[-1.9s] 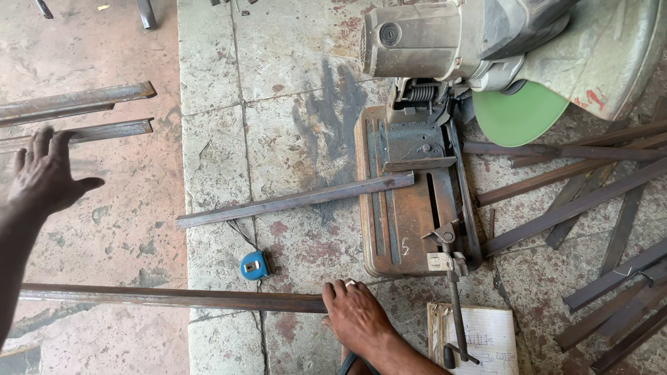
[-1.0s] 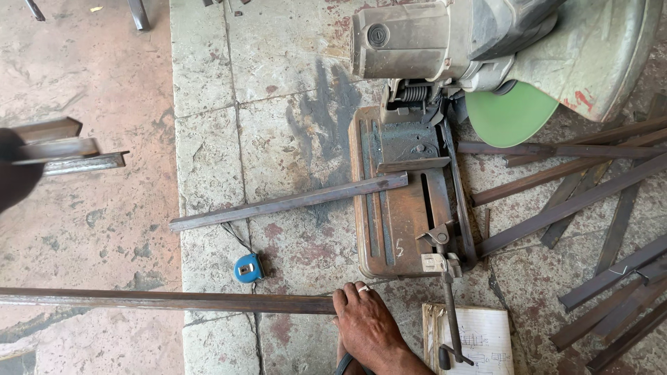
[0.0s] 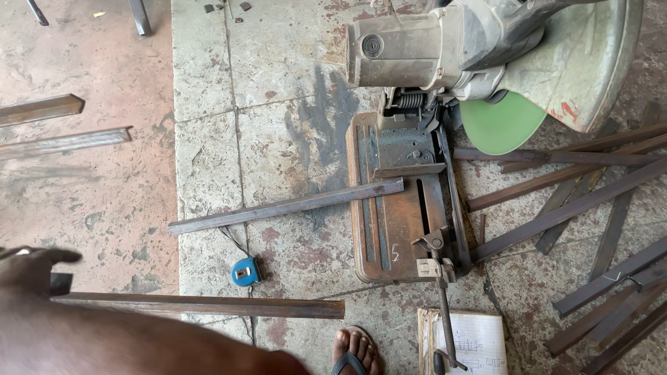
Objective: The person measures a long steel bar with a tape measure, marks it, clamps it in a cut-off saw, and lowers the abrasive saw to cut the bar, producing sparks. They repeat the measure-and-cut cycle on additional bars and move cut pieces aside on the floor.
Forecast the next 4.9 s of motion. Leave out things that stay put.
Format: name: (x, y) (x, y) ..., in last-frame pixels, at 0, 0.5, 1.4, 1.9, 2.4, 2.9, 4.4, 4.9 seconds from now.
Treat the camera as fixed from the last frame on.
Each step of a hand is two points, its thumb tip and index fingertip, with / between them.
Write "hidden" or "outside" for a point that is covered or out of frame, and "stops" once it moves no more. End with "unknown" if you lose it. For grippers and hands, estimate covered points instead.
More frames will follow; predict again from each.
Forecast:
long rusty steel angle bar: (59, 283) (117, 293) (268, 319) (207, 273) (295, 274) (296, 270) (296, 259) (289, 216)
short grey steel angle piece: (287, 206) (287, 206) (287, 206) (287, 206) (287, 206) (297, 215) (253, 146) (253, 146)
left hand: (78, 264)/(61, 277) (113, 324)/(93, 335) (187, 315)/(167, 315) (282, 295)/(286, 271) (175, 291)/(176, 279) (172, 285)/(175, 275) (181, 250)/(184, 246) (121, 241)/(115, 227)
right hand: (323, 319)/(331, 303) (324, 325)/(332, 315) (492, 315)/(499, 285) (452, 308)/(462, 280) (408, 268)/(418, 252) (332, 214)/(332, 203) (322, 264)/(341, 262) (521, 197)/(516, 188)

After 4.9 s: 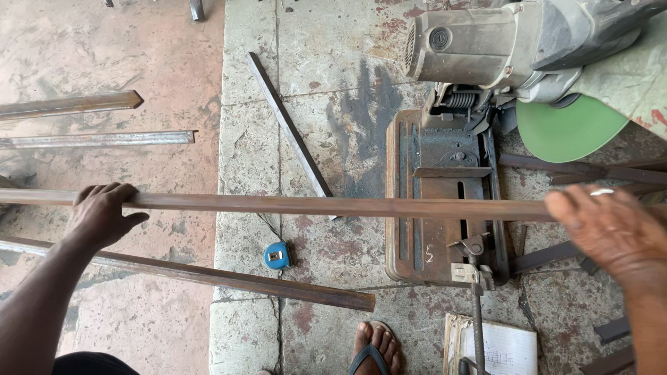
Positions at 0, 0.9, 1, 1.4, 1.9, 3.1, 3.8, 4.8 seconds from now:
long rusty steel angle bar: (323, 206) (348, 204) stops
blue tape measure: (276, 255) (276, 255) (276, 255) (284, 256) (283, 239) hidden hidden (343, 293)
left hand: (161, 215)/(156, 201) (256, 203)/(255, 199) (260, 207)/(258, 194) (284, 269)/(293, 240) (288, 240)/(288, 245) (276, 284)/(273, 275) (286, 337)/(285, 322) (348, 300)/(349, 299)
right hand: (565, 212)/(560, 202) (531, 224)/(572, 196) (502, 226)/(529, 203) (425, 258)/(430, 252) (427, 315)/(434, 310) (360, 364)/(366, 340) (383, 368)/(384, 361) (464, 290)/(456, 303)

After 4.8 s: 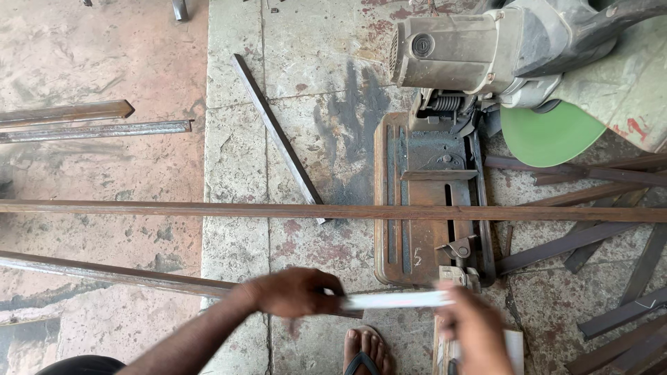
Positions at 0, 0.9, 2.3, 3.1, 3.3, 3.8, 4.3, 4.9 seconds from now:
blue tape measure: (331, 300) (292, 249) (330, 243) (227, 210) (226, 206) (234, 208) (234, 208) (259, 246)
left hand: (338, 303)/(339, 302) (306, 254)/(292, 261) (335, 241)/(322, 250) (244, 215)/(236, 212) (243, 210)/(236, 208) (245, 210)/(238, 206) (245, 211)/(239, 207) (268, 251)/(262, 252)
right hand: (454, 290)/(445, 302) (546, 257)/(525, 269) (522, 226)/(513, 232) (310, 228)/(302, 228) (274, 229)/(274, 229) (263, 210)/(265, 210) (262, 216)/(265, 217) (265, 205)/(266, 204)

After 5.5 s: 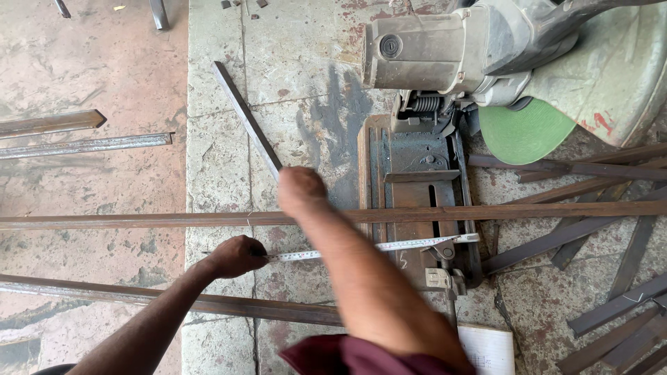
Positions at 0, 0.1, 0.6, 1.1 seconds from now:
blue tape measure: (257, 253) (261, 255) (269, 227) hidden
left hand: (266, 262)/(264, 260) (268, 262)/(267, 261) (275, 229)/(273, 232) (265, 284)/(266, 263)
right hand: (293, 184)/(294, 191) (335, 186)/(332, 195) (409, 198)/(412, 194) (400, 207)/(395, 216)

